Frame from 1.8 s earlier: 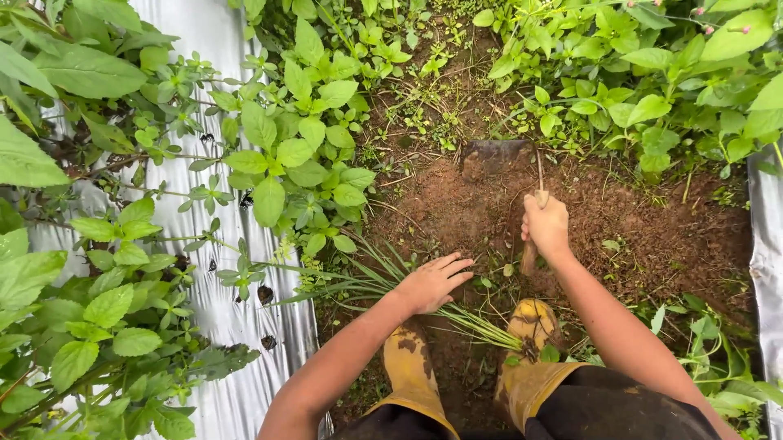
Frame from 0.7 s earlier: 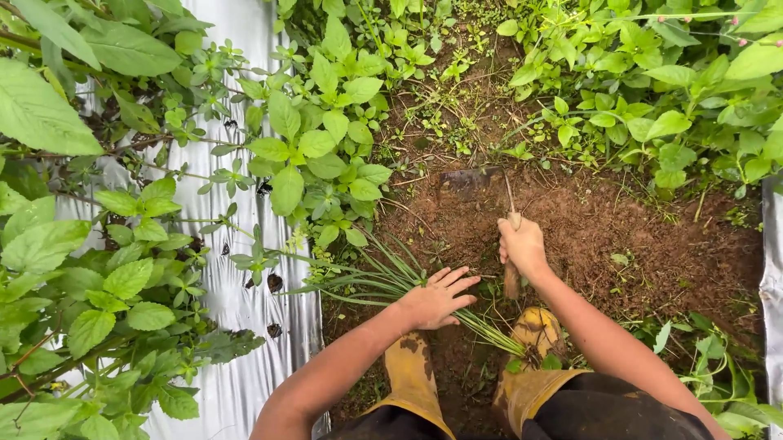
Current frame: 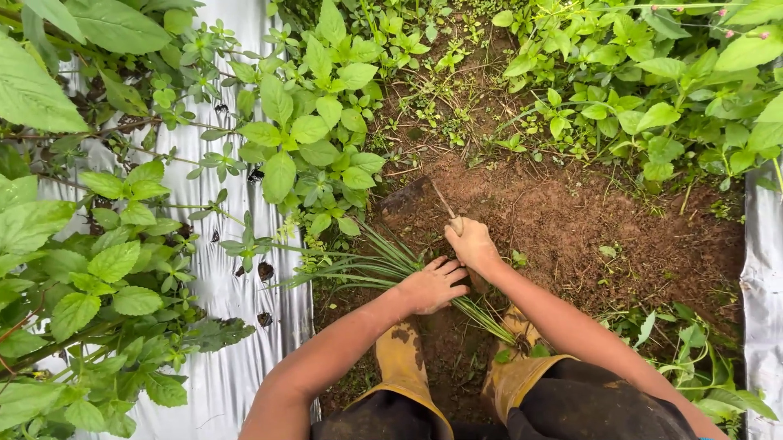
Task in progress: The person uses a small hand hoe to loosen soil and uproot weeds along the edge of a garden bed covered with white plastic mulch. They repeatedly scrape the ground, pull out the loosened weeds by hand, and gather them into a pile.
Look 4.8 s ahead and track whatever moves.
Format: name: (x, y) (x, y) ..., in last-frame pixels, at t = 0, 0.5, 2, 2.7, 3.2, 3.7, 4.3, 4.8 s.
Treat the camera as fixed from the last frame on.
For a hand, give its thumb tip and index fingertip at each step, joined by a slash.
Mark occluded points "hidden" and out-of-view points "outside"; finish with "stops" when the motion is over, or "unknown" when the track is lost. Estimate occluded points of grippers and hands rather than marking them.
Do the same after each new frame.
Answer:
small hand hoe: (440, 198) (469, 200) (527, 192) (482, 238) (633, 317) (645, 238) (515, 237) (523, 275)
clump of long grass: (410, 275) (410, 275) (410, 275) (456, 278) (627, 283) stops
left hand: (447, 306)/(464, 289) (447, 301)/(454, 290) (448, 301)/(462, 290) (482, 308)/(494, 289) (571, 334)/(589, 329) (530, 350)/(545, 340) (485, 342)/(494, 332) (484, 331)/(490, 323)
right hand: (446, 231)/(455, 243) (475, 235)/(481, 247) (520, 227)/(522, 241) (507, 265)/(516, 275) (621, 342)/(622, 362) (615, 277)/(617, 298) (527, 275)/(532, 279) (539, 312)/(547, 324)

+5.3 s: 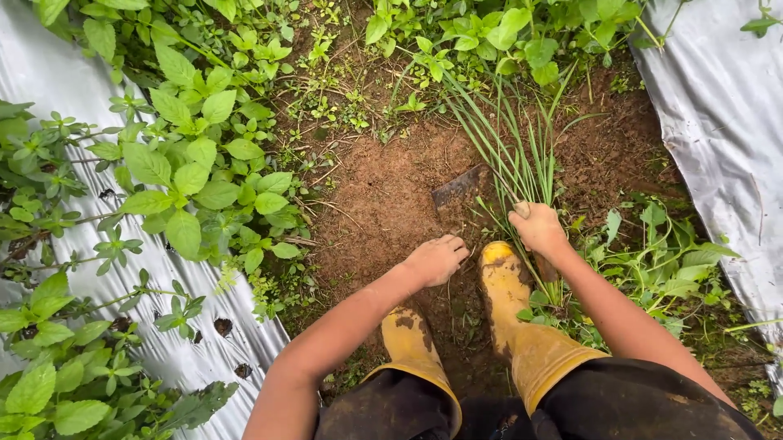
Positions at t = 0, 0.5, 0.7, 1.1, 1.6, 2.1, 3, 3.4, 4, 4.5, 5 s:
small hand hoe: (499, 183) (534, 233) (574, 244) (535, 199) (452, 255) (498, 259) (479, 219) (510, 227) (496, 237) (521, 255) (565, 254)
clump of long grass: (526, 181) (526, 181) (612, 208) (598, 195) stops
left hand: (458, 268)/(460, 258) (469, 254)/(502, 236) (491, 261)/(531, 247) (471, 278)/(489, 273) (476, 373)/(470, 361) (486, 347)/(484, 336) (494, 314)/(496, 306) (492, 323)/(493, 311) (483, 325)/(482, 325) (489, 326)/(491, 321) (492, 321)/(498, 313)
right hand: (513, 218)/(521, 231) (535, 271)/(545, 284) (568, 292)/(574, 308) (529, 235)/(541, 256) (479, 279)/(492, 283) (532, 290)/(541, 295) (504, 246)/(516, 253) (526, 261)/(538, 274) (515, 265)/(525, 278) (542, 282)/(553, 292) (577, 292)/(586, 303)

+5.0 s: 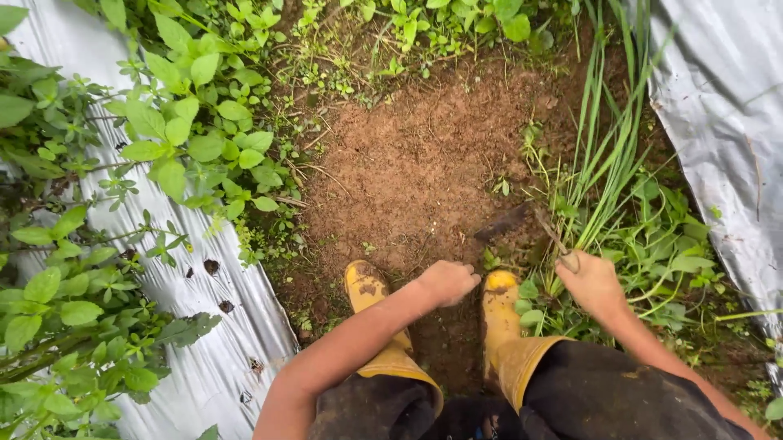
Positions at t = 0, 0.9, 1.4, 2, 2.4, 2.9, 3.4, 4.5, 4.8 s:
small hand hoe: (548, 229) (624, 203) (547, 163) (533, 119) (454, 19) (512, 72) (578, 77) outside outside
left hand: (462, 289)/(470, 282) (479, 243)/(491, 244) (454, 220)/(458, 218) (381, 113)/(394, 106) (363, 89)/(407, 88) (492, 47)/(502, 53) outside outside outside
right hand: (556, 268)/(566, 281) (587, 237)/(590, 261) (522, 190)/(521, 211) (523, 136)/(525, 173) (448, 35)/(475, 54) (502, 91)/(501, 103) (539, 102)/(521, 122) outside/(534, 10) (528, 24)/(518, 46)

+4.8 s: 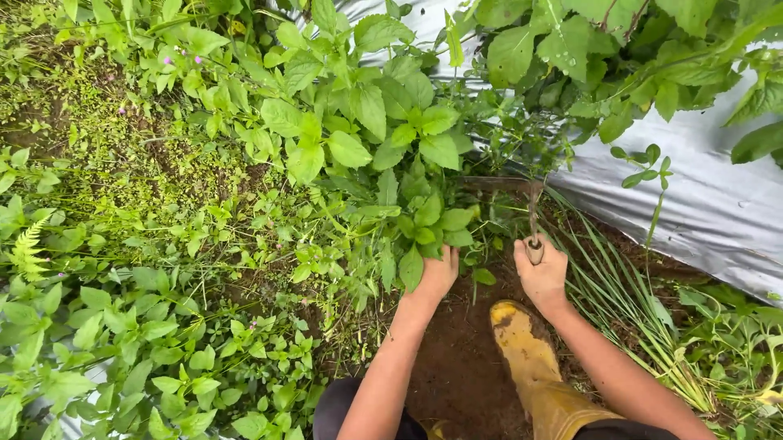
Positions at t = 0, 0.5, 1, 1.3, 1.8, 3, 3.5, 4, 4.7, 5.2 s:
small hand hoe: (533, 210) (523, 195) (490, 210) (516, 201) (486, 204) (564, 208) (596, 217) (570, 196) (528, 177) (487, 201)
bunch of leafy weeds: (422, 226) (406, 223) (391, 231) (393, 239) (392, 250) (403, 240) (409, 238) (407, 236) (402, 236) (409, 243)
left hand: (457, 243)/(445, 239) (454, 224)/(427, 195) (449, 224)/(422, 197) (451, 243)/(435, 216) (451, 271)/(437, 234) (443, 285)/(436, 248) (443, 285)/(434, 254) (441, 285)/(432, 257) (442, 282)/(436, 253) (440, 281)/(423, 248)
right hand: (521, 242)/(527, 262) (504, 228)/(508, 247) (494, 240)/(505, 255) (501, 222)/(509, 244) (496, 231)/(502, 240) (538, 239)/(541, 260) (552, 236)/(551, 255) (527, 226)/(530, 244) (489, 202)/(495, 220) (492, 237)/(497, 245)

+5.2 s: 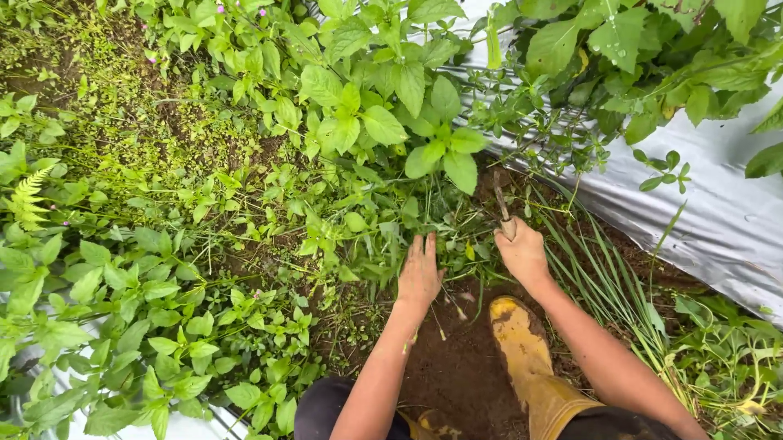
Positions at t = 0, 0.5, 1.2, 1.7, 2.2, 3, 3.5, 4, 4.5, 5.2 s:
small hand hoe: (499, 196) (522, 233) (552, 231) (561, 233) (577, 243) (484, 181) (486, 199) (452, 185) (479, 153) (478, 191)
bunch of leafy weeds: (418, 230) (421, 232) (409, 226) (410, 228) (415, 227) (424, 250) (417, 248) (409, 249) (415, 246) (430, 254)
left hand: (445, 270)/(430, 236) (438, 277)/(426, 238) (411, 276)/(410, 232) (416, 276)/(417, 237) (424, 273)/(421, 239) (442, 293)/(439, 273) (435, 287)/(433, 266) (438, 292)/(437, 273) (448, 286)/(438, 266) (440, 278)/(431, 244)
right hand: (500, 231)/(504, 240) (512, 262)/(515, 274) (539, 268)/(541, 285) (556, 262)/(558, 279) (561, 274)/(563, 290) (480, 205)/(490, 219) (494, 230)/(503, 242) (466, 212)/(470, 222) (480, 183)/(486, 202) (484, 219)/(501, 234)

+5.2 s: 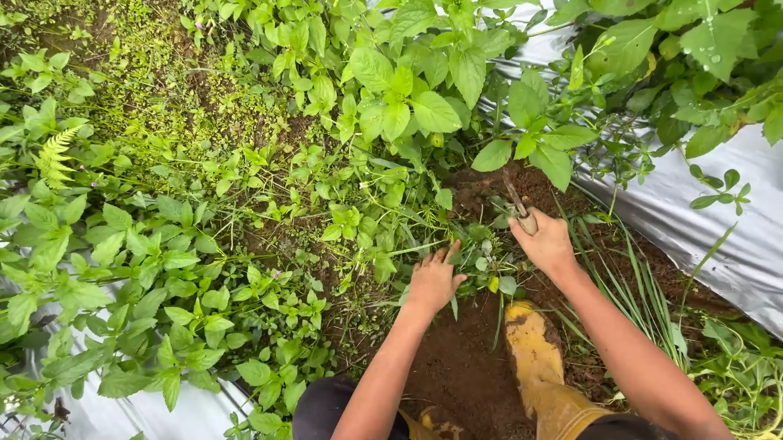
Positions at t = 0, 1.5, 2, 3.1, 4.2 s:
small hand hoe: (511, 191) (504, 212) (506, 201) (542, 275) (518, 210)
bunch of leafy weeds: (455, 251) (464, 279) (471, 285) (476, 303) (470, 307)
left hand: (464, 276)/(458, 241) (471, 305)/(488, 276) (471, 307)/(491, 284) (497, 304)/(513, 294) (478, 312)/(496, 302)
right hand: (514, 220)/(530, 237) (513, 249)/(516, 262) (513, 231)/(520, 248) (546, 309)/(553, 324) (523, 230)/(536, 239)

